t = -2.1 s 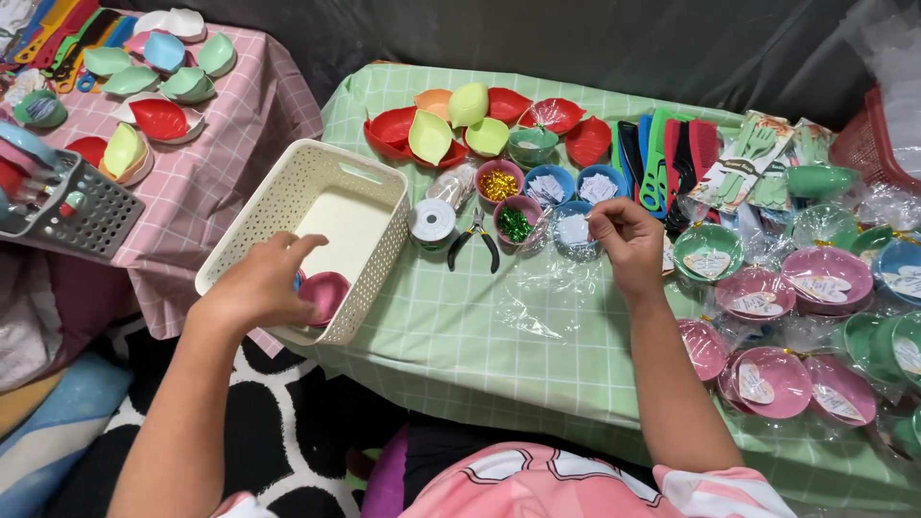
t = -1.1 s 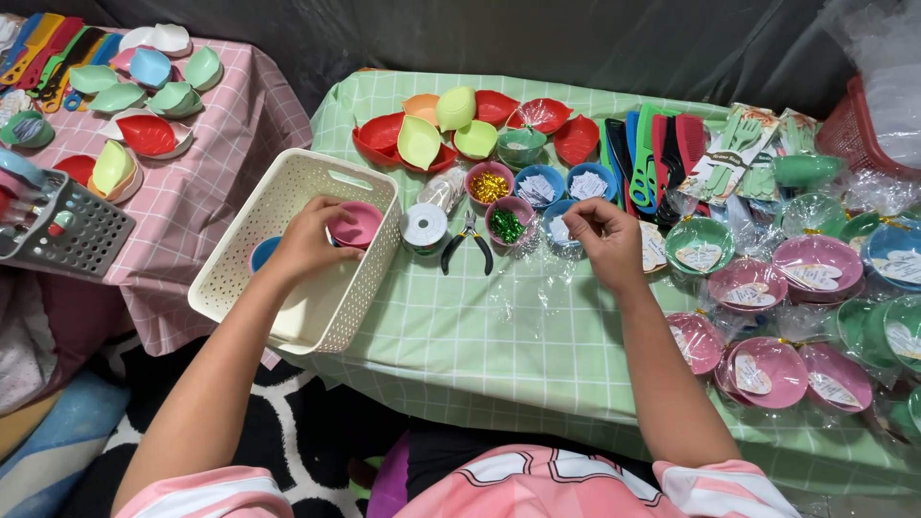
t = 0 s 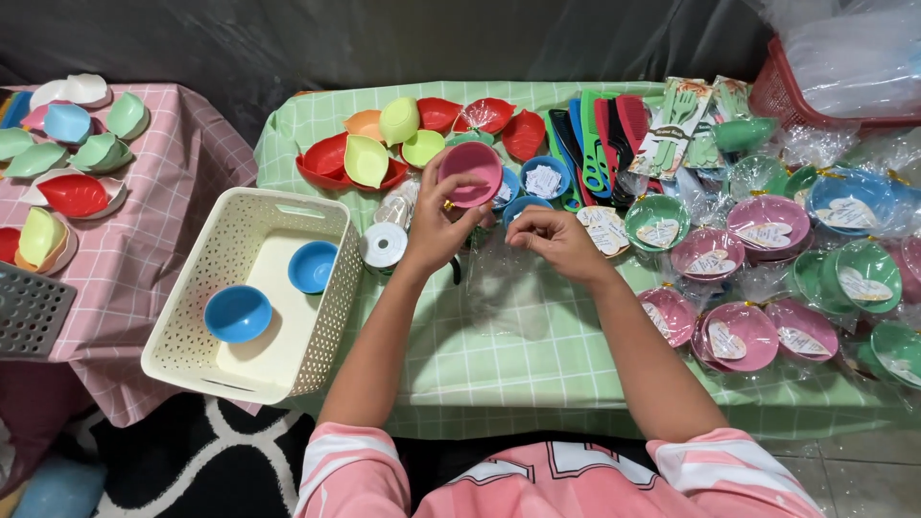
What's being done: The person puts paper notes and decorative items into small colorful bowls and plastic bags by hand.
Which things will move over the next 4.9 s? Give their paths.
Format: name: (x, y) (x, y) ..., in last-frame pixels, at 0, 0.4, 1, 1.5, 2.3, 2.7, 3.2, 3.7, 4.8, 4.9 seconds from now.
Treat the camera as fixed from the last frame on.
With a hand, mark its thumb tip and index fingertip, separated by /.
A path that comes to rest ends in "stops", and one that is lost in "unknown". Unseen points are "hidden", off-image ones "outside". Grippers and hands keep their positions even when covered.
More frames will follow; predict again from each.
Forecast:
small pink bowl: (469, 174) (263, 259) (411, 199) (498, 192) (506, 203) (473, 180) (486, 188) (506, 205) (522, 220) (522, 220)
small pink bowl: (471, 189) (267, 274) (284, 324) stops
heart-shaped paper note: hidden hidden hidden hidden hidden hidden (589, 222) (584, 207) (522, 209) (518, 215)
left hand: (485, 207)/(481, 184) (299, 278)/(281, 268) (431, 228)/(424, 205) (503, 228)/(497, 167) (497, 227)/(481, 165) (464, 201)/(451, 154) (475, 208)/(463, 161) (494, 227)/(487, 174) (514, 244)/(508, 189) (513, 244)/(508, 188)
right hand: (506, 239)/(506, 242) (500, 246)/(500, 248) (502, 243)/(501, 248) (502, 232)/(500, 235) (528, 204)/(530, 172) (571, 203)/(566, 195) (593, 229)/(592, 205) (603, 188)/(604, 181) (541, 204)/(548, 206) (534, 209)/(540, 210)

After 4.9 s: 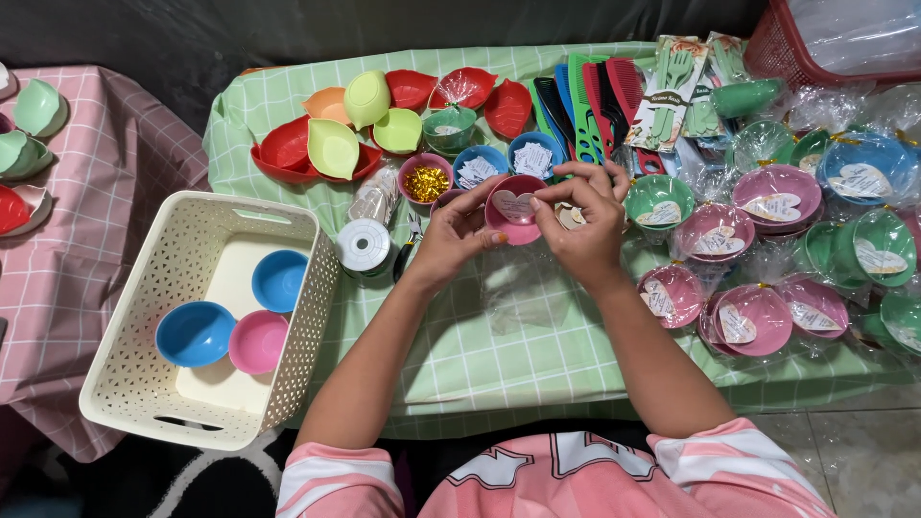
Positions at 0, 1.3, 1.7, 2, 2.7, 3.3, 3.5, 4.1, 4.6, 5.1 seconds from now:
small pink bowl: (518, 210) (510, 226) (518, 232) (518, 218) (517, 222) (525, 241) (521, 255) (502, 271) (509, 235) (511, 231)
clear plastic bag: (522, 282) (507, 280) (518, 286) (514, 272) (517, 275) (531, 286) (526, 287) (505, 274) (510, 235) (511, 229)
heart-shaped paper note: (514, 206) (505, 216) (512, 225) (514, 211) (514, 218) (513, 234) (510, 251) (498, 262) (506, 225) (507, 222)
left hand: (510, 237)/(500, 175) (488, 215)/(492, 184) (481, 210)/(497, 188) (494, 212)/(500, 195) (492, 212)/(502, 189) (491, 222)/(486, 227) (491, 219)/(486, 221) (490, 208)/(481, 211) (484, 200)/(482, 180) (493, 204)/(499, 195)
right hand: (531, 198)/(539, 200) (530, 202)/(522, 187) (534, 195)/(534, 195) (546, 190)/(541, 185) (543, 192)/(528, 191) (549, 194)/(553, 208) (540, 199)/(542, 214) (528, 220)/(516, 212) (529, 197)/(537, 194) (531, 197)/(551, 151)

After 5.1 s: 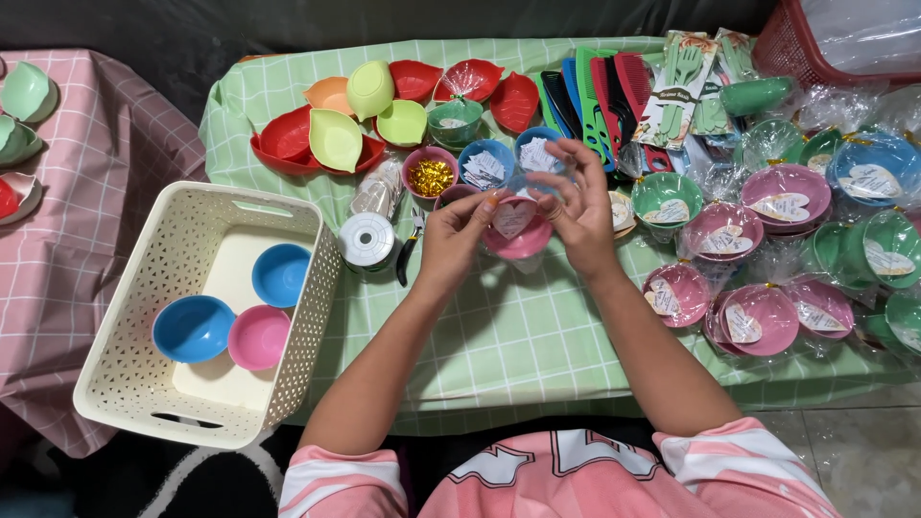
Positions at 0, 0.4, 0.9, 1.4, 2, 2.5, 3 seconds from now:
small pink bowl: (517, 227) (515, 226) (508, 255) (510, 242) (524, 237) (531, 237) (543, 244)
clear plastic bag: (517, 224) (515, 223) (509, 242) (511, 232) (524, 222) (531, 227) (544, 229)
heart-shaped paper note: (512, 217) (511, 218) (504, 250) (510, 237) (520, 231) (528, 227) (543, 236)
left hand: (498, 199)/(505, 190) (494, 196)/(496, 193) (489, 195)/(488, 194) (467, 196)/(462, 176) (511, 227)/(513, 187) (484, 209)/(499, 176) (524, 221)/(530, 198)
right hand: (539, 193)/(558, 146) (532, 190)/(517, 174) (516, 216)/(494, 208) (521, 204)/(497, 211) (531, 198)/(510, 175) (530, 195)/(523, 193) (557, 187)/(546, 204)

